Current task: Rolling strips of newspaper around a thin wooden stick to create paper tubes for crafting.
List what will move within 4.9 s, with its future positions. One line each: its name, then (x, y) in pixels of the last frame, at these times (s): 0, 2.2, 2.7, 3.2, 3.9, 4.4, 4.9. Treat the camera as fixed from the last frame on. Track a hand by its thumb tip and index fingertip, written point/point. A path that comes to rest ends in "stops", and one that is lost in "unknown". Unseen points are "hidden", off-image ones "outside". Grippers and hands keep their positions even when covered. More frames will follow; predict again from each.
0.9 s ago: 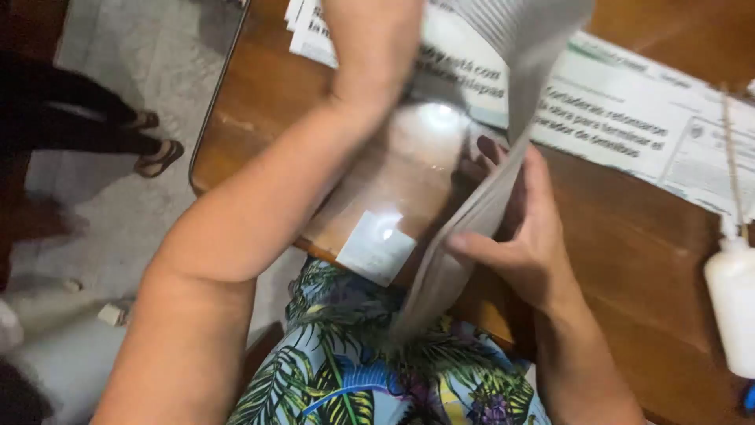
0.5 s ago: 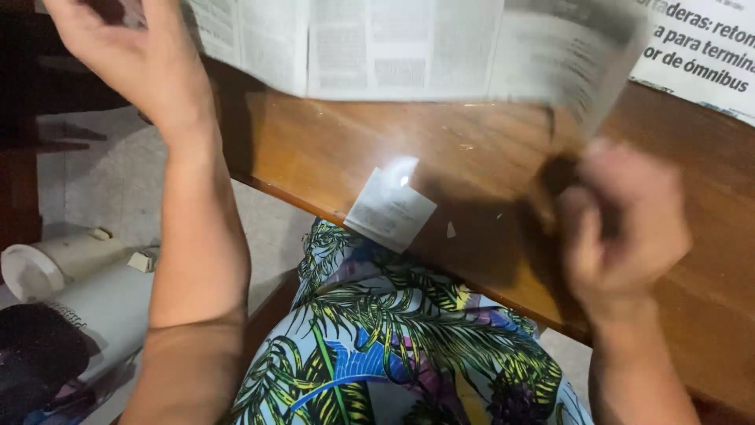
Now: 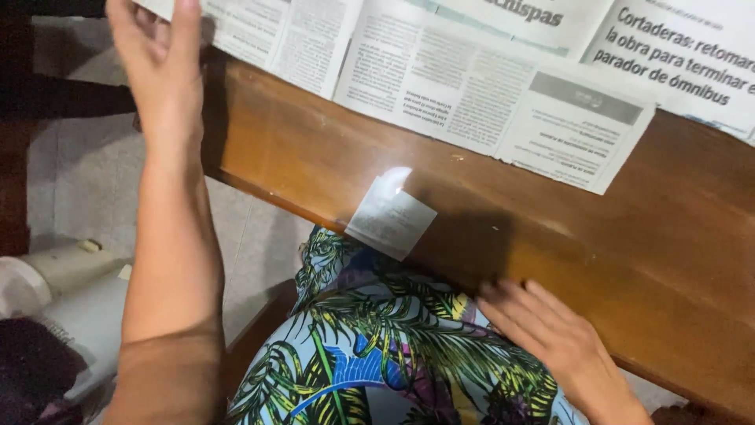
thin wooden stick: outside outside outside outside outside (690, 198) (667, 213)

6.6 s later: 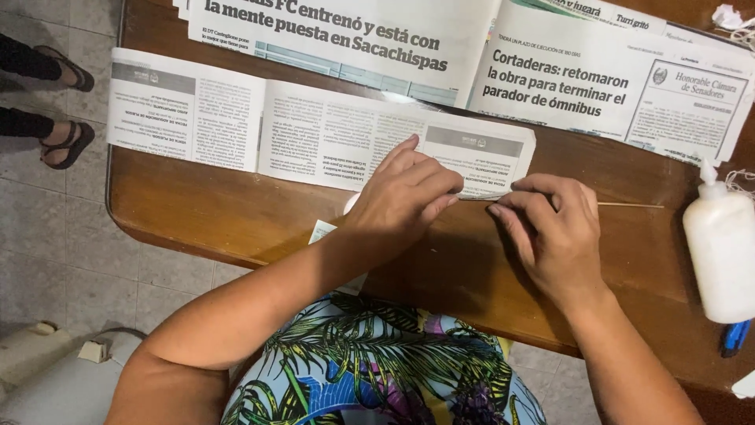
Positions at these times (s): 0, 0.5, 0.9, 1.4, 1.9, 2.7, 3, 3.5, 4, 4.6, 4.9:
long newspaper strip with a colour photo: (267, 128) (266, 125) (265, 123) (266, 122) (268, 109) (264, 115) (270, 123) (263, 121) (292, 122) (317, 141) (350, 170)
thin wooden stick: (554, 202) (552, 202) (551, 201) (544, 201) (542, 204) (525, 207) (522, 209) (517, 209) (565, 190) (716, 208) (699, 197)
left hand: (458, 198)/(460, 189) (461, 195)/(451, 191) (473, 241)/(473, 238) (425, 238)/(438, 225) (425, 241)/(433, 207) (296, 151)/(296, 76) (310, 153)/(309, 92) (316, 155)/(318, 96) (374, 198)/(382, 149) (442, 209)/(444, 193) (136, 118)/(96, 80)
right hand: (498, 205)/(508, 201) (494, 200)/(508, 199) (491, 196)/(506, 197) (492, 197)/(504, 193) (492, 198)/(503, 192) (554, 217)/(560, 211) (551, 219)/(557, 211) (549, 217)/(554, 213) (593, 212)/(595, 209) (694, 229)/(672, 231) (731, 238)/(692, 238)

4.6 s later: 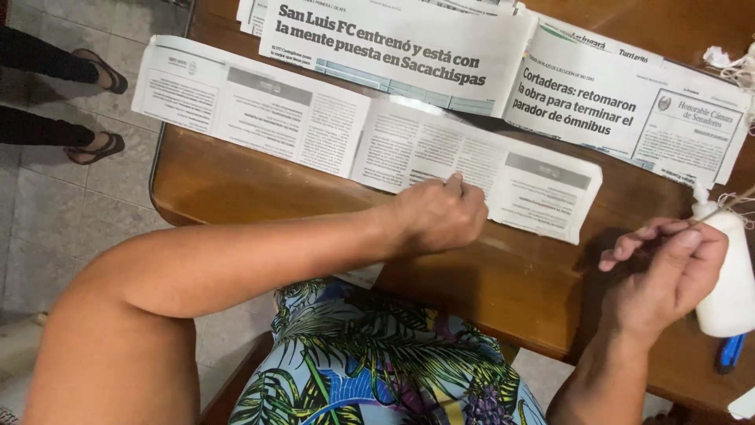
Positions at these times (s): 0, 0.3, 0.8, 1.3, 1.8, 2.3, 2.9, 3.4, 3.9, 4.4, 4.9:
long newspaper strip with a colour photo: (363, 139) (426, 145) (326, 176) (329, 184) (332, 153) (340, 159) (345, 156) (345, 156) (345, 156) (345, 156) (348, 147)
thin wooden stick: (711, 215) (697, 203) (672, 184) (587, 163) (528, 148) (511, 154) (536, 250) (503, 230) (525, 240) (523, 239) (530, 255)
left hand: (467, 208)/(470, 195) (306, 78)/(282, 50) (189, 144)/(192, 156) (191, 147)/(197, 153) (160, 155)/(147, 150) (363, 194)/(353, 141) (469, 262)/(472, 248) (461, 252)/(480, 246) (472, 249)/(482, 239) (465, 237)/(483, 240) (469, 243)/(481, 248)
right hand: (693, 232)/(673, 236) (725, 241)/(691, 243) (662, 198)/(627, 178) (617, 235)/(592, 229) (527, 219)/(512, 224) (531, 217)/(524, 195) (540, 255)/(537, 249) (575, 250)/(583, 238) (533, 281)/(554, 250) (537, 260)/(547, 252) (540, 255)/(547, 259)

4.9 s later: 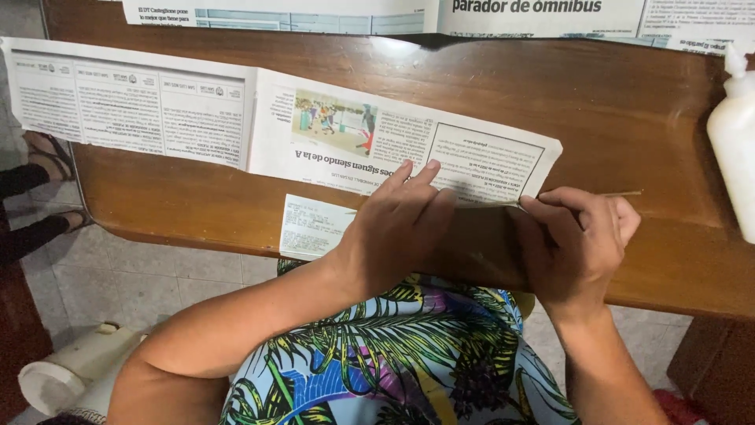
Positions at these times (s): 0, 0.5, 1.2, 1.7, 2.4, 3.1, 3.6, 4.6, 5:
long newspaper strip with a colour photo: (257, 122) (257, 113) (256, 114) (258, 115) (257, 115) (257, 112) (256, 113) (249, 94) (253, 90)
thin wooden stick: (510, 204) (504, 209) (502, 214) (500, 214) (502, 213) (502, 213) (506, 214) (499, 121) (499, 183)
left hand: (432, 204)/(447, 208) (440, 202)/(442, 220) (437, 203)/(451, 208) (455, 206)/(466, 209) (463, 207)/(471, 211) (465, 202)/(471, 208) (467, 209)/(472, 208) (464, 134)/(472, 125) (446, 186)/(463, 182)
right hand: (522, 202)/(530, 205) (524, 210)/(535, 215) (526, 215)/(534, 220) (522, 215)/(534, 217) (518, 215)/(533, 220) (518, 215)/(534, 218) (493, 230)/(495, 216) (494, 131)/(501, 123) (488, 183)/(501, 178)

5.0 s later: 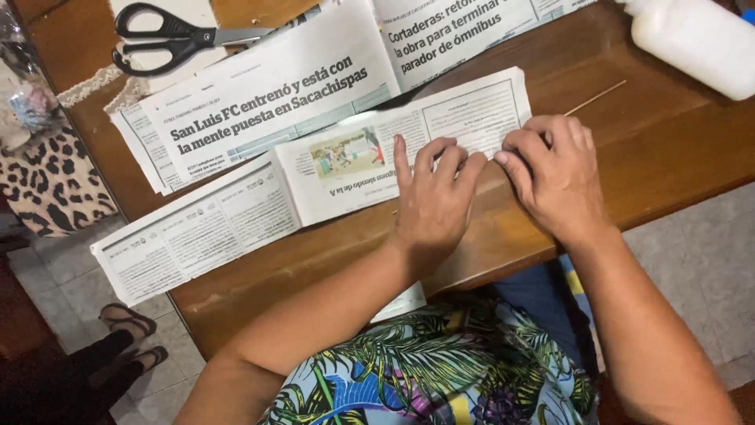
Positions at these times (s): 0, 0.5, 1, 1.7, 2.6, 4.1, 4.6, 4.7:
long newspaper strip with a colour photo: (290, 187) (310, 185) (336, 210) (313, 195) (312, 199) (305, 197) stops
thin wooden stick: (507, 149) (529, 141) (540, 154) (529, 144) (517, 147) (519, 136) (513, 136) (512, 137)
left hand: (468, 174)/(478, 163) (481, 164)/(464, 145) (496, 183)/(487, 180) (489, 162)/(482, 162) (482, 167)/(485, 166) (480, 168)/(467, 157) (451, 160)/(405, 122) (434, 161)/(405, 121)
right hand: (499, 154)/(507, 146) (509, 145)/(523, 141) (525, 156)/(543, 152) (498, 163)/(509, 160) (490, 157)/(507, 154) (549, 139)/(526, 138) (492, 170)/(483, 151) (489, 167)/(479, 152)

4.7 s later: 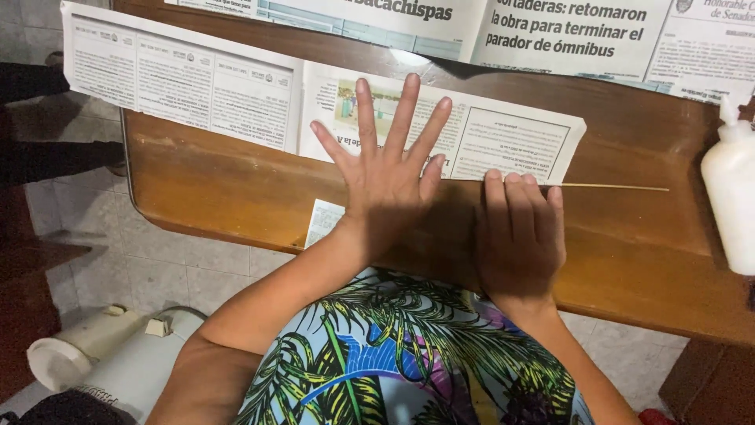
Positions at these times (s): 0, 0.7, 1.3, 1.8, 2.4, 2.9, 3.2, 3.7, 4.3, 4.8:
thin wooden stick: (531, 184) (533, 178) (532, 175) (537, 170) (534, 162) (535, 157) (532, 150) (532, 145) (530, 137) (517, 151)
left hand: (448, 155)/(448, 99) (442, 147)/(417, 80) (425, 138)/(415, 84) (411, 126)/(397, 73) (391, 119)/(369, 61) (375, 113)/(329, 55) (370, 113)/(317, 57) (355, 108)/(303, 56) (376, 134)/(347, 85) (373, 137)/(363, 134)
right hand: (491, 196)/(493, 177) (490, 192)/(486, 172) (488, 189)/(482, 169) (484, 189)/(477, 167) (480, 191)/(476, 159) (476, 182)/(473, 152) (461, 185)/(468, 148) (464, 180)/(466, 144) (456, 158)/(451, 137) (450, 148)/(451, 141)

